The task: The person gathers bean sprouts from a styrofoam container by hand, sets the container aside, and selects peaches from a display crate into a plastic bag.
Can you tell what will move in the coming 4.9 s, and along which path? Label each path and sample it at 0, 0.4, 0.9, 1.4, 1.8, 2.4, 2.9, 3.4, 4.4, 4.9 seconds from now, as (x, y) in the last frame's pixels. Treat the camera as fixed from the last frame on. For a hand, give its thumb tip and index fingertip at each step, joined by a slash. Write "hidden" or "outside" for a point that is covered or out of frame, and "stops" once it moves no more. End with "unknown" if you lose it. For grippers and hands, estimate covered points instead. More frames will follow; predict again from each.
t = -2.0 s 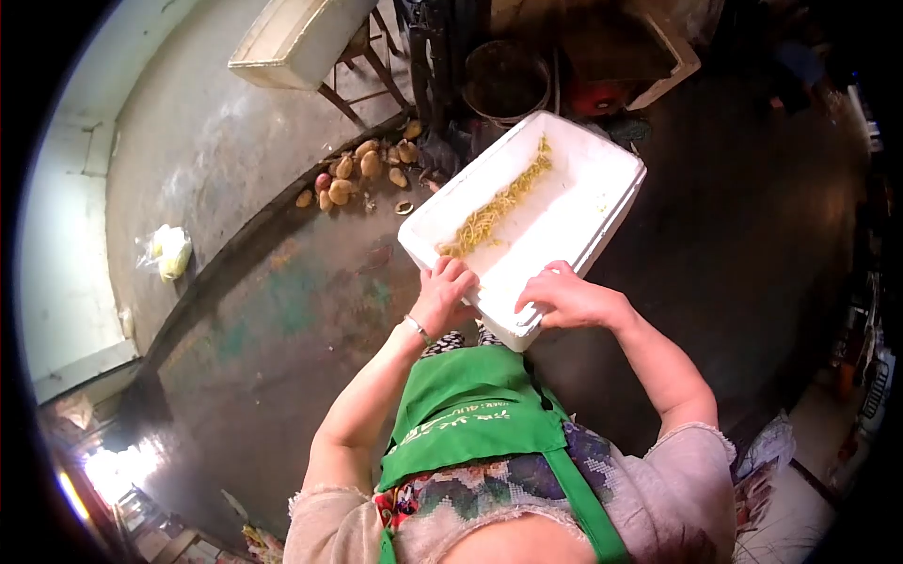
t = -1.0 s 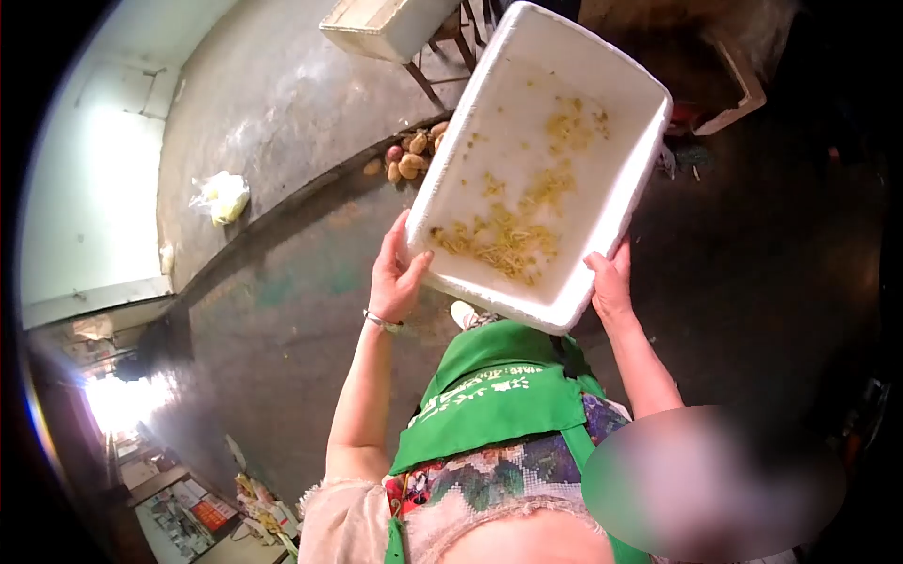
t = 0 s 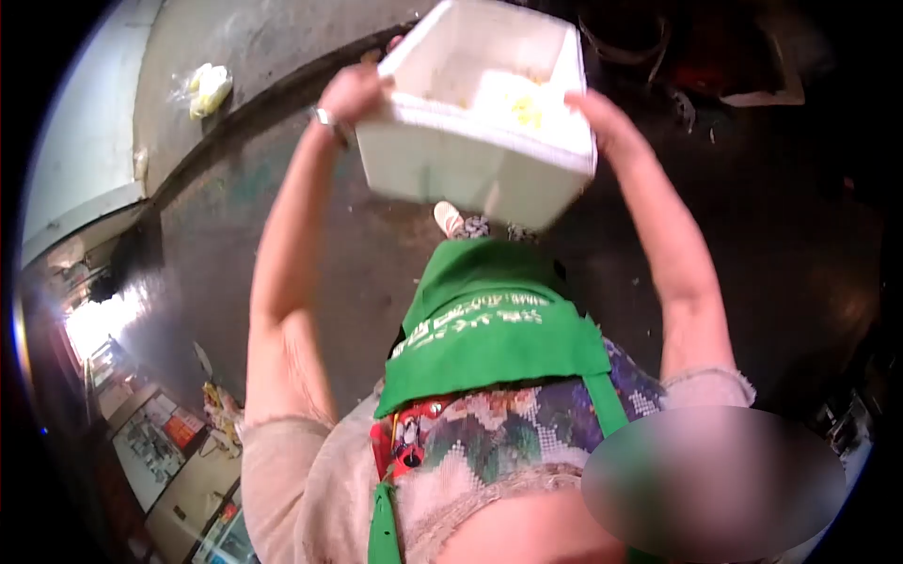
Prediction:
white styrofoam box: (480, 113) (486, 160) (469, 76) (478, 59) (499, 64) (492, 153) (505, 161) (511, 159) (600, 198) (659, 447)
left hand: (385, 105)/(389, 101) (399, 185)/(399, 163) (397, 177)/(385, 144) (376, 194)/(357, 156) (385, 201)/(368, 165) (418, 183)/(421, 171) (432, 211)/(436, 194) (434, 198)/(440, 184) (390, 209)/(404, 147) (491, 373)/(553, 360)
right hand: (565, 115)/(550, 113) (557, 163)/(552, 147) (580, 121)/(596, 60) (613, 153)/(639, 82) (617, 169)/(646, 106) (559, 128)/(546, 114) (568, 140)/(563, 124) (580, 147)/(576, 128) (585, 349)/(650, 324) (553, 487)/(599, 495)

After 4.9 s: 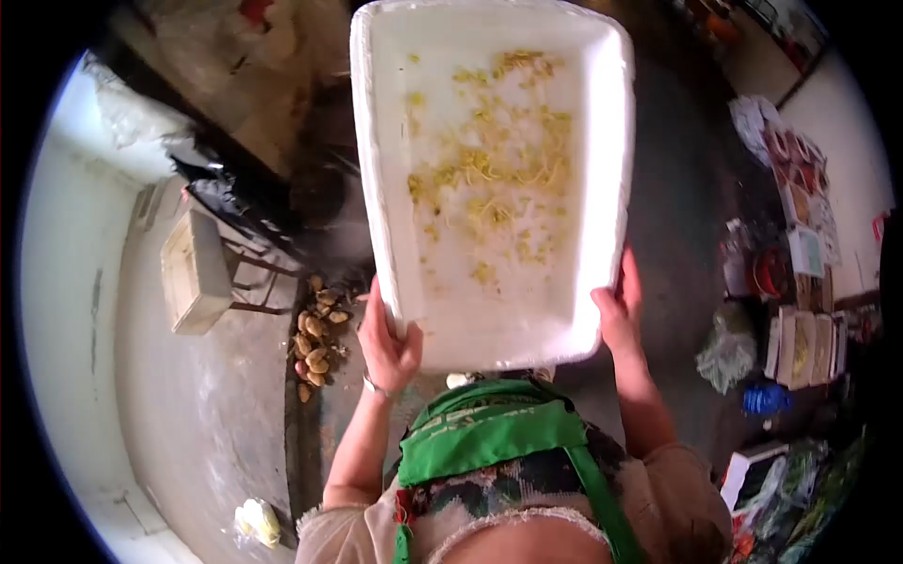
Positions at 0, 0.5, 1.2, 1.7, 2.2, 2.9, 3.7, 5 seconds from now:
white styrofoam box: (494, 183) (667, 180) (721, 236) (779, 313) (801, 321) (829, 328) (838, 341) (847, 305)
left hand: (407, 328)/(381, 278) (554, 283)/(543, 228) (617, 264)/(628, 218) (699, 321)/(722, 278) (724, 338)/(738, 302) (802, 315)/(812, 296) (824, 346)/(833, 323) (830, 321)/(835, 295)
right hand: (602, 291)/(620, 236) (717, 305)/(742, 263) (737, 364)/(776, 338) (764, 418)/(792, 402) (776, 432)/(804, 417) (811, 399)/(820, 397) (825, 392)/(832, 381) (848, 350)/(855, 336)

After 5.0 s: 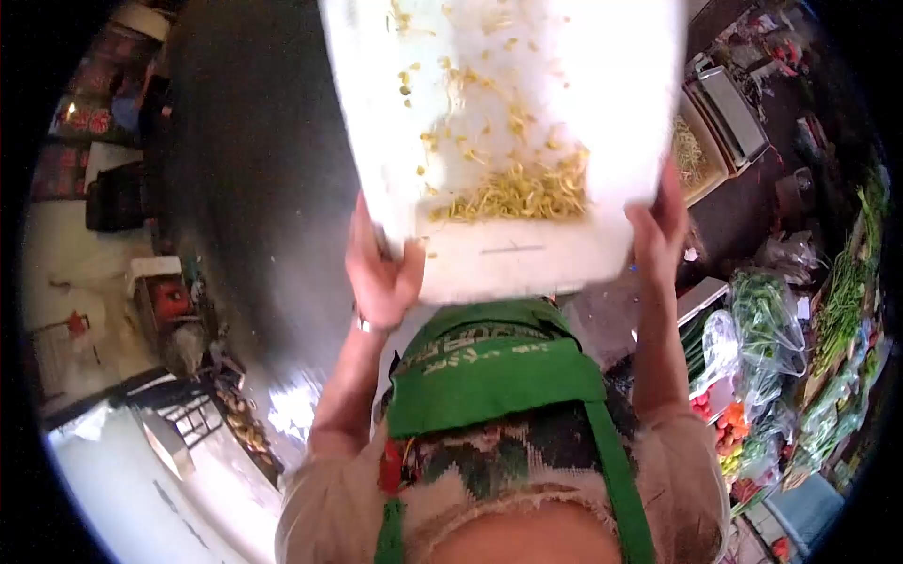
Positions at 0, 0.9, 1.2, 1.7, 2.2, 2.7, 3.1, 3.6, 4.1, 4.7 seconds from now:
white styrofoam box: (505, 134) (569, 120) (544, 133) (554, 161) (579, 175) (581, 174) (565, 181) (559, 186) (569, 183) (574, 182)
handful of yellow bean sprouts: hidden hidden hidden hidden hidden (562, 233) (613, 206) hidden hidden hidden
left hand: (403, 253)/(371, 195) (512, 256)/(457, 206) (516, 237)/(447, 191) (538, 252)/(484, 202) (559, 275)/(515, 218) (568, 278)/(523, 219) (555, 273)/(505, 226) (548, 270)/(497, 225) (555, 273)/(513, 223) (557, 271)/(511, 222)
right hand: (637, 216)/(663, 156) (684, 160)/(689, 102) (653, 151)/(648, 100) (602, 210)/(604, 173) (566, 264)/(563, 221) (556, 259)/(550, 230) (615, 217)/(607, 199) (660, 168)/(661, 152) (577, 248)/(571, 215) (568, 254)/(558, 231)

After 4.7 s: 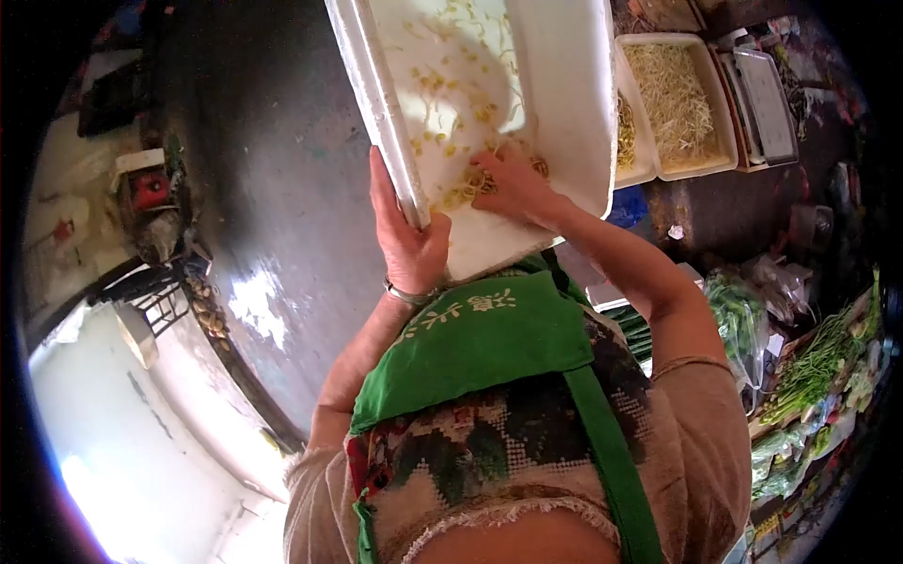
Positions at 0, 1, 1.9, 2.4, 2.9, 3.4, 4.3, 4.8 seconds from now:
white styrofoam box: (477, 113) (461, 122) (473, 127) (469, 126) (460, 127) (469, 126) (462, 127) (458, 128)
handful of yellow bean sprouts: hidden hidden (488, 183) (507, 180) hidden hidden hidden hidden
handful of yellow bean sprouts: hidden hidden hidden hidden hidden hidden (461, 203) (517, 175)
right hand: (483, 196)/(478, 167) (634, 130)/(639, 113) (489, 200)/(488, 169) (508, 193)/(501, 182) (631, 134)/(635, 114) (513, 189)/(519, 178) (464, 207)/(457, 199) (519, 184)/(512, 169)

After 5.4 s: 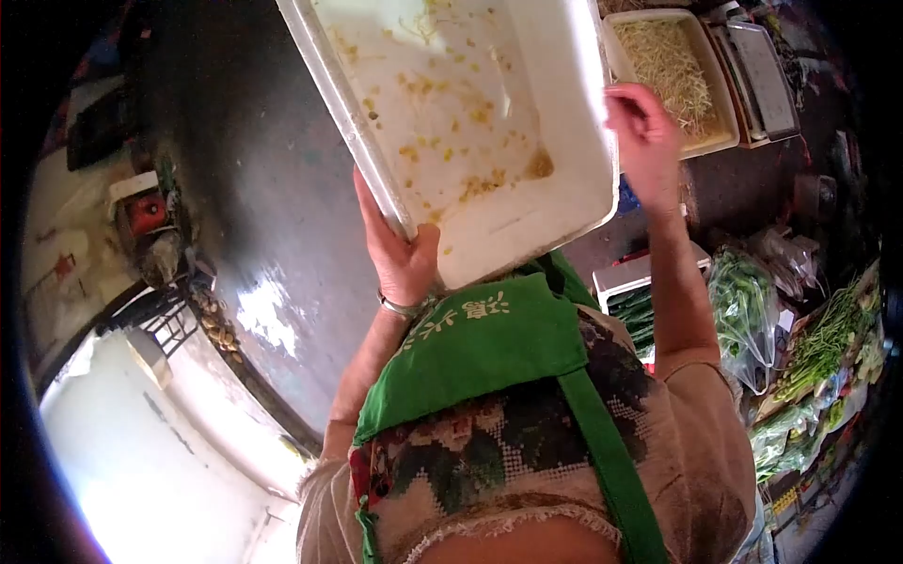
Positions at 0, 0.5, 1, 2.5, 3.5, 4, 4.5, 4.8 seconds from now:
white styrofoam box: (457, 120) (454, 108) (449, 104) (267, 265) (134, 304) (117, 279) (124, 267) (128, 265)
left hand: (418, 230)/(359, 170) (423, 232)/(365, 169) (419, 228)/(360, 171) (374, 380)/(372, 375) (230, 341)/(236, 340) (199, 332)/(207, 333) (165, 301)/(174, 302) (158, 298)/(167, 299)
right hand: (598, 108)/(598, 94) (492, 112)/(496, 107) (608, 98)/(607, 76) (267, 259)/(265, 242) (108, 278)/(115, 273) (95, 242)/(100, 242) (110, 238)/(116, 241) (110, 239)/(117, 237)

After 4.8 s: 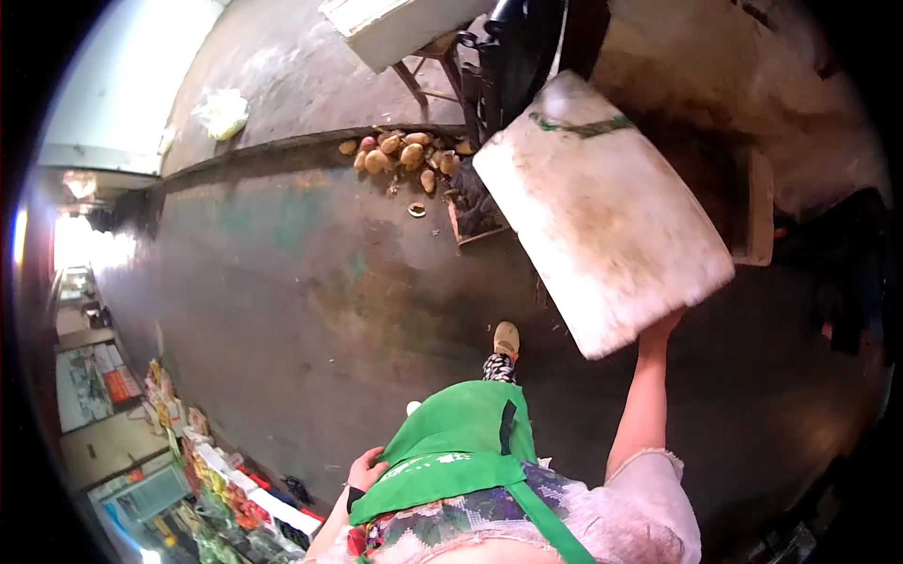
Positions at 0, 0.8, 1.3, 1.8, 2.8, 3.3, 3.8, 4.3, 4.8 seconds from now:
white styrofoam box: (604, 214) (267, 336) (189, 143) outside outside outside hidden hidden hidden
left hand: (387, 463)/(383, 447) (348, 470)/(345, 457) (336, 441)/(333, 431) (330, 416)/(330, 413) (213, 287)/(218, 282) (222, 286)/(225, 286) (177, 254)/(180, 257) (169, 222)/(173, 225) (152, 190)/(156, 198)
right hand: (688, 290)/(674, 267) (351, 423)/(323, 409) (271, 223)/(233, 205) (248, 74)/(225, 55) (281, 218)/(291, 212) (249, 100)/(255, 95) (200, 136)/(205, 121) (199, 113)/(203, 96) (217, 116)/(221, 115)

